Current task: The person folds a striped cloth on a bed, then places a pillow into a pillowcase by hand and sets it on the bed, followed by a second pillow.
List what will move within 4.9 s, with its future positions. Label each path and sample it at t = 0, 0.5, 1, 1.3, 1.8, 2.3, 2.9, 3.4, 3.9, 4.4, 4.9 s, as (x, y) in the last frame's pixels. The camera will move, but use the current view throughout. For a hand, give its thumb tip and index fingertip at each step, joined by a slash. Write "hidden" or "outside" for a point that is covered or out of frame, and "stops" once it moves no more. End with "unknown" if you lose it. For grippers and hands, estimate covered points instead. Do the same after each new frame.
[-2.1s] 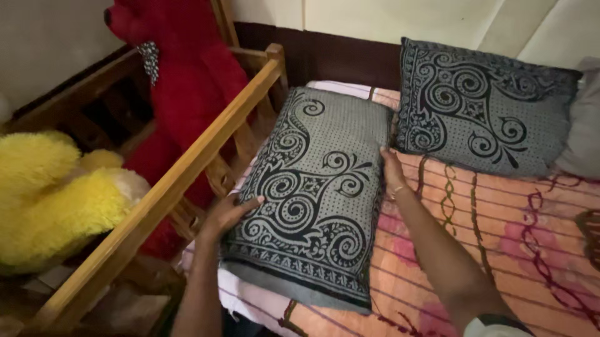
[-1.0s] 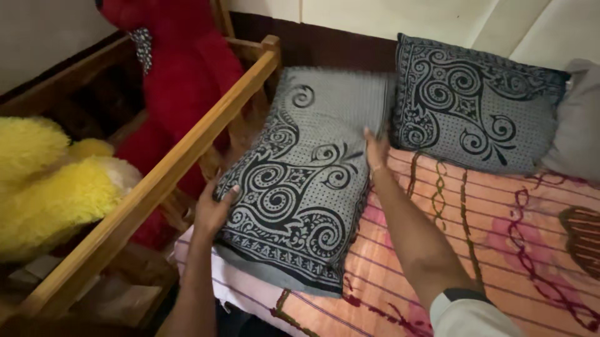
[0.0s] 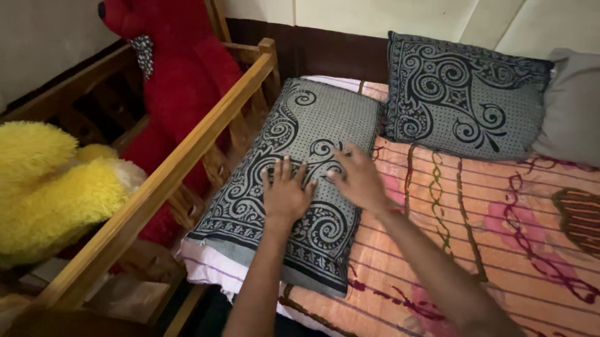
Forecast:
left hand: (314, 182)/(303, 160) (303, 185)/(296, 166) (305, 182)/(284, 157) (305, 184)/(283, 160) (299, 176)/(292, 162) (304, 175)/(293, 155) (300, 184)/(287, 163) (240, 223)/(204, 184) unknown
right hand: (330, 178)/(333, 159) (310, 170)/(300, 147) (295, 121)/(302, 103) (317, 117)/(326, 99) (313, 214)/(303, 194) (321, 138)/(334, 117) (309, 195)/(310, 167) (252, 238)/(248, 193) unknown

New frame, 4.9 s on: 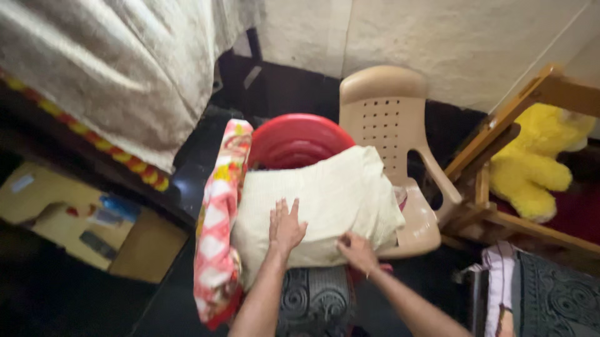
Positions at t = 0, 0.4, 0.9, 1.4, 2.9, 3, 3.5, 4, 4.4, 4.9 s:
cream striped pillow: (314, 210) (304, 205) (296, 198) (297, 198) (293, 213) stops
pink and white floral blanket: (221, 223) (221, 223) (221, 223) (221, 223) (258, 139) (271, 130) (267, 118) (285, 110) (279, 106) (264, 113)
left hand: (307, 223)/(295, 198) (288, 190)/(278, 172) (262, 173)/(255, 165) (266, 175)/(256, 160) (273, 153)/(263, 105) (261, 160)/(246, 109) (236, 130)/(250, 112) (240, 134)/(231, 106) (241, 134)/(233, 107) (263, 146)/(263, 129)
right hand: (337, 244)/(341, 241) (320, 252)/(319, 261) (298, 240)/(305, 244) (300, 233)/(310, 242) (278, 148)/(293, 134) (288, 126)/(301, 118) (328, 139)/(343, 112) (348, 129)/(360, 118) (342, 146)/(351, 129) (332, 154)/(343, 141)

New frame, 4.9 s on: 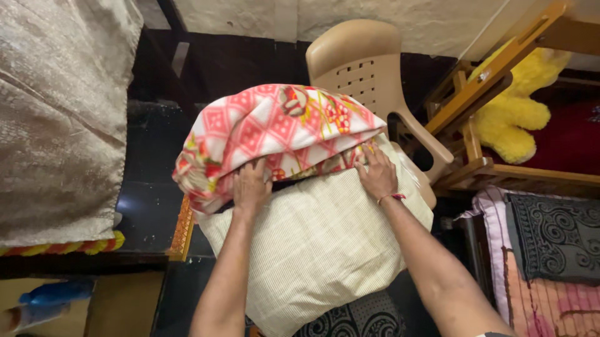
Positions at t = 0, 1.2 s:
cream striped pillow: (317, 243) (335, 251)
left hand: (270, 180)/(262, 159) (334, 298)/(331, 272)
right hand: (355, 165)/(363, 145) (369, 276)/(354, 267)

